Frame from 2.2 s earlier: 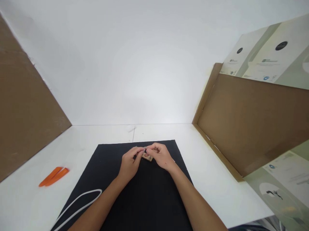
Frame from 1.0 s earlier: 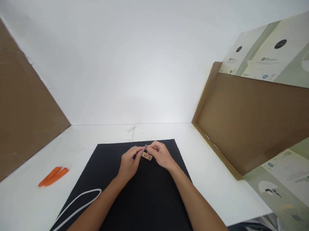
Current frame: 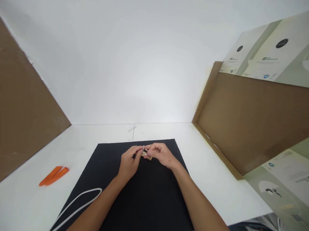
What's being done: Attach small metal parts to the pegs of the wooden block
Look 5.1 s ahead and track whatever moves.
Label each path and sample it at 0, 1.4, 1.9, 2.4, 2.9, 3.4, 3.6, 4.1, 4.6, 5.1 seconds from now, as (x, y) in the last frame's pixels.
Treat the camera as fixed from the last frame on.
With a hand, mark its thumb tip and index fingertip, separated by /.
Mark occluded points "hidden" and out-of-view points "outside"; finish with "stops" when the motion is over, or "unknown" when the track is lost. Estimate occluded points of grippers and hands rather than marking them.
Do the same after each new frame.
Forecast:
small metal pin: hidden (148, 145) hidden hidden hidden (150, 144) (148, 145) (151, 143) (154, 141) (156, 139)
right hand: (149, 151)/(149, 154) (149, 147)/(150, 150) (148, 150)/(149, 152) (149, 152)/(149, 154) (148, 153)/(146, 155) (151, 145)/(150, 147) (150, 146)/(149, 149) (150, 152)/(149, 155) (148, 152)/(148, 153) (157, 140)/(156, 142)

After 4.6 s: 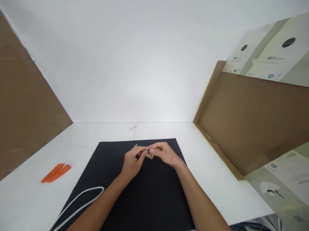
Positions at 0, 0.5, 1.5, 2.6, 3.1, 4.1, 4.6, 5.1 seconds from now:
small metal pin: (155, 140) (158, 138) (160, 136) (160, 136) (159, 137) (156, 140) (150, 145) (145, 148)
left hand: (146, 151)/(148, 149) (146, 151)/(149, 149) (147, 154)/(148, 154) (153, 165)/(154, 156) (153, 162)/(155, 152) (148, 149)/(148, 152) (140, 144)/(143, 151) (139, 143)/(136, 157)
right hand: (150, 151)/(149, 152) (158, 139)/(157, 141) (160, 138)/(159, 140) (160, 137)/(159, 140) (159, 138)/(158, 141) (156, 143)/(158, 142) (151, 146)/(153, 146) (145, 152)/(148, 151)

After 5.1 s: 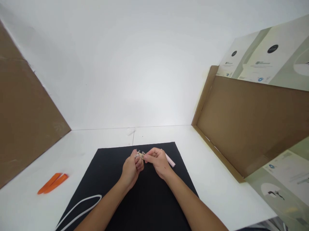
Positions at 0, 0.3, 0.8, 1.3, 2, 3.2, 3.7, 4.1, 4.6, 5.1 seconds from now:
small metal pin: (144, 153) (144, 154) (143, 155) (143, 158) (144, 157) (144, 158) (144, 158) (146, 151) (146, 151) (151, 147)
left hand: (138, 148)/(135, 163) (140, 149)/(136, 162) (140, 149)/(137, 161) (141, 150)/(138, 160) (142, 150)/(139, 161) (140, 150)/(140, 162) (140, 150)/(141, 161) (140, 150)/(142, 157) (143, 151)/(143, 152) (144, 152)/(147, 150)
right hand: (144, 157)/(147, 156) (143, 157)/(146, 157) (142, 160)/(144, 158) (141, 162)/(144, 160) (143, 160)/(147, 159) (143, 161)/(147, 160) (143, 163)/(146, 161) (146, 153)/(150, 154) (147, 154)/(150, 153) (150, 150)/(153, 149)

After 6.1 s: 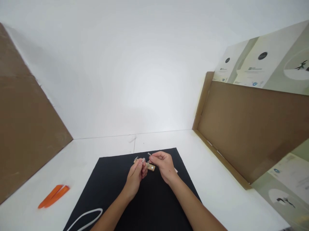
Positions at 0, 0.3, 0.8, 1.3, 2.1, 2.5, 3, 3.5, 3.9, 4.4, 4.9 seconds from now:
small metal pin: (150, 154) (147, 160) (147, 161) (152, 154) (150, 156) (149, 157) (147, 162) (149, 156) (149, 156) (148, 158) (146, 163)
right hand: (150, 158)/(152, 157) (147, 162)/(150, 162) (148, 164)/(151, 163) (151, 156)/(153, 156) (150, 158)/(152, 158) (149, 159)/(152, 159) (147, 164)/(151, 163) (149, 158)/(152, 159) (149, 158)/(152, 159) (149, 160)/(151, 160) (148, 165)/(151, 164)

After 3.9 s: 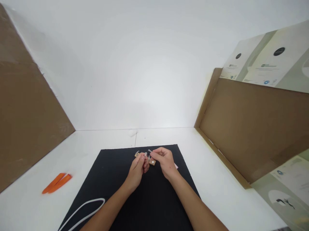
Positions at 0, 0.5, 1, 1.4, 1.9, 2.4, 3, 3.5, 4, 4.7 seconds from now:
small metal pin: (150, 151) (149, 152) (148, 157) (153, 148) (149, 156) (151, 151) (150, 152) (152, 149) (150, 152) (160, 146)
right hand: (151, 153)/(153, 153) (150, 155)/(153, 155) (149, 159)/(152, 158) (153, 150)/(155, 150) (150, 159)/(152, 158) (152, 154)/(154, 154) (151, 155)/(153, 155) (152, 152)/(154, 152) (151, 154)/(153, 154) (160, 148)/(161, 148)

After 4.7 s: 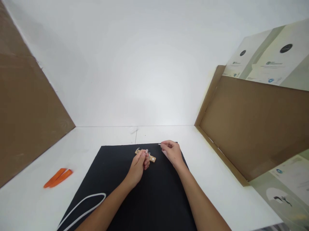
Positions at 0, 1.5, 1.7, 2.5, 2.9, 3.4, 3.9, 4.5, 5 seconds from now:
small translucent fitting: (147, 151) (152, 153) (152, 153) (153, 157) hidden hidden hidden hidden hidden
pink tube: (165, 153) (165, 153) (165, 153) (165, 153) (165, 153) (165, 153) (163, 144) (154, 132) (159, 129)
left hand: (146, 150)/(148, 157) (152, 153)/(153, 153) (152, 154)/(153, 154) (154, 159)/(153, 158) (145, 162)/(148, 159) (131, 152)/(132, 146) (138, 153)/(139, 149) (137, 152)/(139, 153) (136, 151)/(137, 151)

